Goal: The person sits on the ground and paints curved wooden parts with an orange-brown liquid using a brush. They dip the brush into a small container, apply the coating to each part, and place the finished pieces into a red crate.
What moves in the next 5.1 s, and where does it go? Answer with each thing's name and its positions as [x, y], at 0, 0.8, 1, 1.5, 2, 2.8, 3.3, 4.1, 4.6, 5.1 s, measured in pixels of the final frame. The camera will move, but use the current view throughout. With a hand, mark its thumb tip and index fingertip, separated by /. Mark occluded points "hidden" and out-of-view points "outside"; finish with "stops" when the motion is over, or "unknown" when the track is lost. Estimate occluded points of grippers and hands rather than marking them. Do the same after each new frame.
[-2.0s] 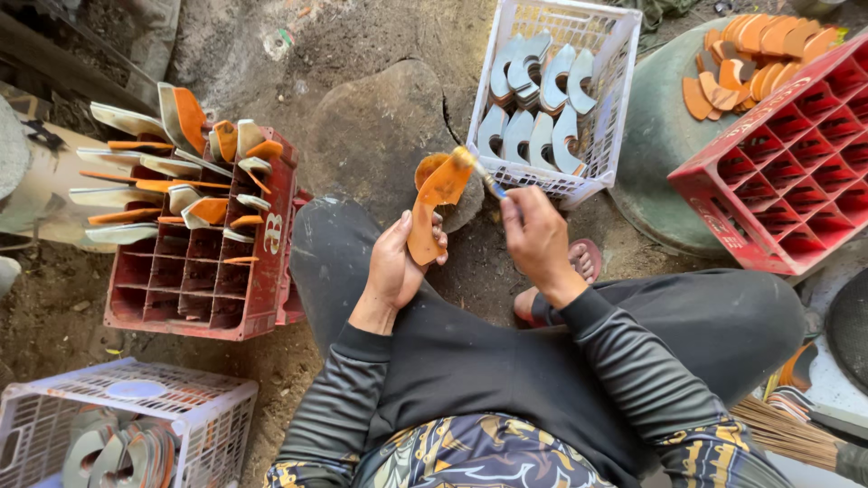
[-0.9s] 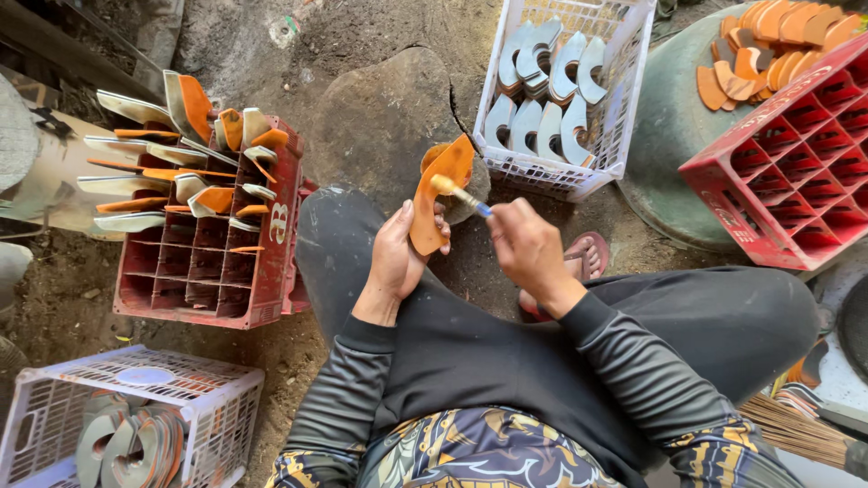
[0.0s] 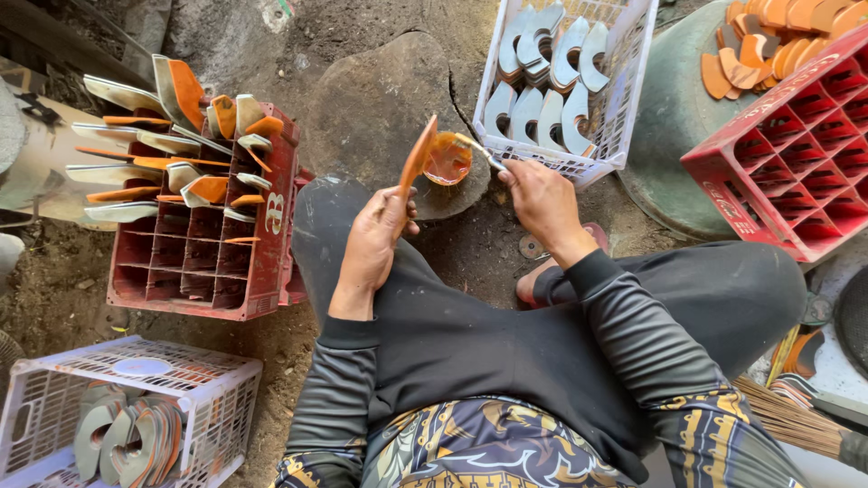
curved orange flat part: [416, 160] [419, 171] [413, 168] [412, 164] [419, 167] [410, 166] [424, 170] [431, 175] [442, 183] [442, 182]
small blue-handled brush: [488, 156] [479, 151] [482, 159] [485, 163] [481, 155] [486, 166] [460, 189] [463, 196] [474, 166] [455, 197]
left hand: [395, 200]/[412, 192] [420, 211]/[404, 189] [416, 207]/[399, 188] [413, 202]/[397, 179] [416, 205]/[402, 182] [411, 205]/[394, 183] [420, 207]/[410, 184] [425, 212]/[415, 190] [431, 219]/[422, 194] [431, 220]/[421, 193]
right hand: [504, 176]/[507, 168] [498, 164]/[508, 163] [503, 162]/[517, 163] [505, 172]/[507, 182] [502, 170]/[506, 177] [509, 175]/[508, 192] [480, 196]/[488, 194] [482, 208]/[493, 208] [483, 193]/[496, 198] [477, 200]/[490, 203]

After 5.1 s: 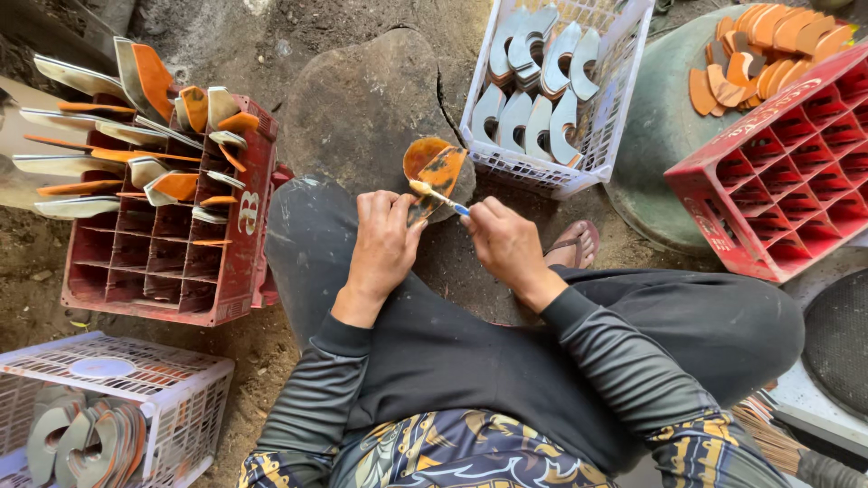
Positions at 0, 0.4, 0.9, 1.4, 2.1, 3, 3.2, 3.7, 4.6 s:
small blue-handled brush: [449, 202] [475, 176] [487, 173] [470, 180] [471, 186] [477, 170] [464, 183] [463, 200] [499, 164]
left hand: [422, 224]/[414, 197] [422, 222]/[414, 198] [424, 220]/[417, 198] [420, 219]/[410, 196] [423, 221]/[414, 199] [424, 225]/[418, 198] [424, 225]/[418, 198] [421, 216]/[411, 195] [416, 200]/[444, 208]
right hand: [471, 207]/[484, 211] [487, 203]/[498, 208] [499, 193]/[511, 198] [482, 203]/[495, 210] [488, 201]/[500, 207] [490, 190]/[501, 194] [480, 202]/[492, 205] [479, 219]/[491, 222] [510, 182]/[519, 186]

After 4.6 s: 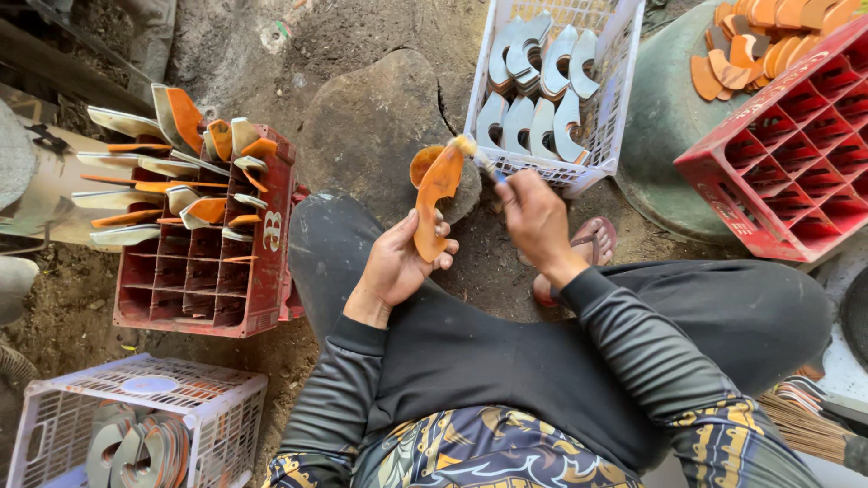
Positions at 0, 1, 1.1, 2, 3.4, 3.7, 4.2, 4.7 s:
curved orange flat part: [433, 194] [407, 185] [405, 191] [477, 232] [473, 221] [453, 193] [399, 160] [377, 153]
small blue-handled brush: [488, 168] [477, 183] [491, 175] [562, 185] [502, 207] [530, 164] [449, 179] [470, 158]
left hand: [411, 209]/[438, 214] [417, 220]/[432, 187] [422, 222]/[434, 191] [415, 209]/[461, 250] [470, 261]/[459, 223] [454, 235]/[432, 205] [407, 207]/[374, 182] [383, 199]/[350, 177]
right hand: [500, 184]/[510, 187] [469, 212]/[466, 221] [475, 212]/[474, 219] [555, 211]/[554, 199] [522, 215]/[506, 193] [518, 193]/[525, 158] [463, 187]/[475, 180] [492, 172]/[502, 176]

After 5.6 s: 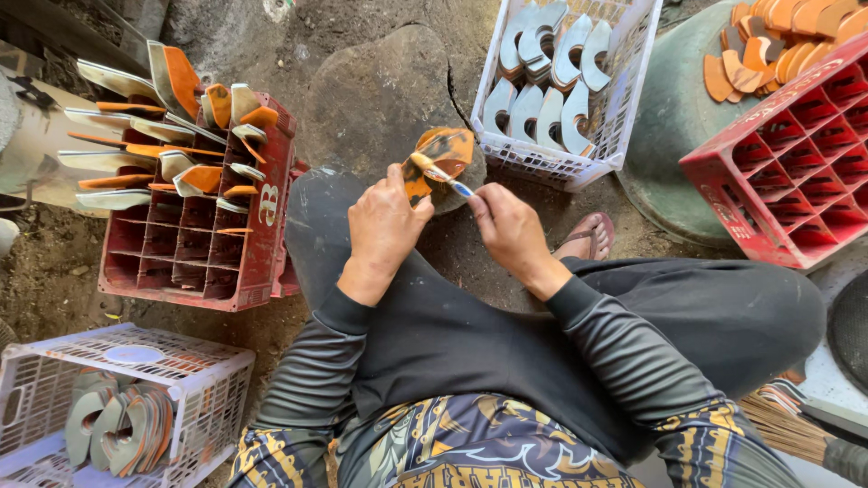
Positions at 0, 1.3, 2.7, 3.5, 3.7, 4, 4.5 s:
curved orange flat part: [429, 150] [465, 169] [458, 167] [464, 171] [464, 171] [463, 172] [439, 158]
small blue-handled brush: [450, 180] [517, 131] [508, 138] [507, 139] [506, 140] [504, 142] [465, 176]
left hand: [429, 198]/[399, 173] [460, 222]/[430, 176] [456, 210]/[429, 188] [467, 221]/[432, 182] [461, 217]/[433, 182] [460, 215]/[433, 191] [443, 203]/[414, 183]
right hand: [478, 192]/[484, 196] [506, 167]/[505, 175] [498, 174]/[502, 178] [502, 172]/[504, 180] [500, 174]/[504, 182] [498, 173]/[502, 181] [485, 199]/[489, 199]

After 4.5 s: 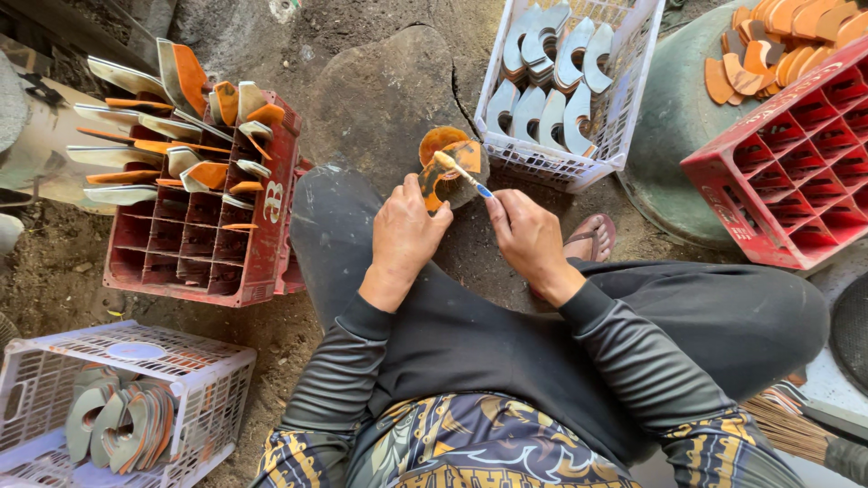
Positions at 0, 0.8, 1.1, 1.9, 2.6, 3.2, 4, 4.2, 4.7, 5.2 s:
curved orange flat part: [443, 161] [430, 159] [425, 162] [403, 140] [399, 139] [400, 138] [411, 141] [407, 144] stops
small blue-handled brush: [469, 179] [456, 185] [476, 170] [460, 165] [487, 138] [481, 151] [461, 161] [459, 168] [471, 157] [473, 160]
left hand: [447, 205]/[418, 185] [436, 204]/[404, 190] [435, 204]/[403, 189] [405, 188]/[373, 160] [399, 185]/[372, 168] [403, 186]/[374, 172] [416, 189]/[383, 181] stops
right hand: [489, 201]/[493, 202] [483, 195]/[493, 205] [490, 189]/[497, 199] [473, 169]/[491, 168] [513, 158]/[525, 171] [505, 162]/[509, 186] [483, 177]/[492, 182] [486, 175]/[496, 181] stops

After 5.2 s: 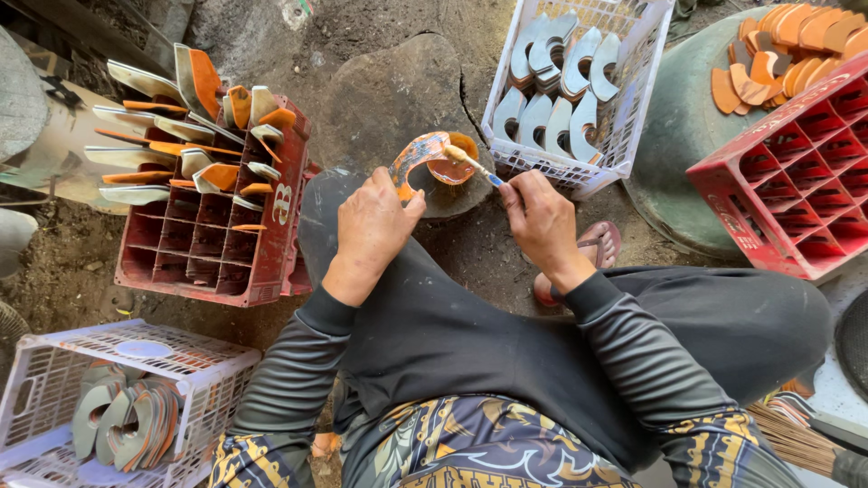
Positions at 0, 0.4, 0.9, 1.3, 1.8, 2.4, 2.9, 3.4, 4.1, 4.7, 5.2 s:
curved orange flat part: [415, 149] [418, 149] [430, 151] [432, 156] [429, 157] [430, 158] [430, 158] [434, 151] [435, 146] [432, 140] [447, 188]
small blue-handled brush: [483, 169] [488, 168] [487, 165] [463, 174] [482, 160] [481, 165] [489, 159] [502, 174] [489, 154] [541, 128] [494, 164]
left hand: [420, 194]/[387, 189] [424, 194]/[390, 187] [432, 197]/[399, 188] [435, 202]/[404, 188] [432, 202]/[400, 186] [430, 203]/[400, 189] [432, 203]/[402, 187] [435, 194]/[404, 181] [436, 194]/[402, 177] [431, 181]/[401, 163] [407, 177]/[459, 208]
right hand: [497, 190]/[509, 195] [503, 187]/[512, 192] [504, 182]/[514, 192] [493, 183]/[502, 189] [494, 184]/[503, 191] [496, 185]/[506, 193] [504, 175]/[516, 184] [519, 189]/[527, 195] [506, 174]/[516, 180] [558, 152]/[564, 163] [516, 181]/[525, 178]

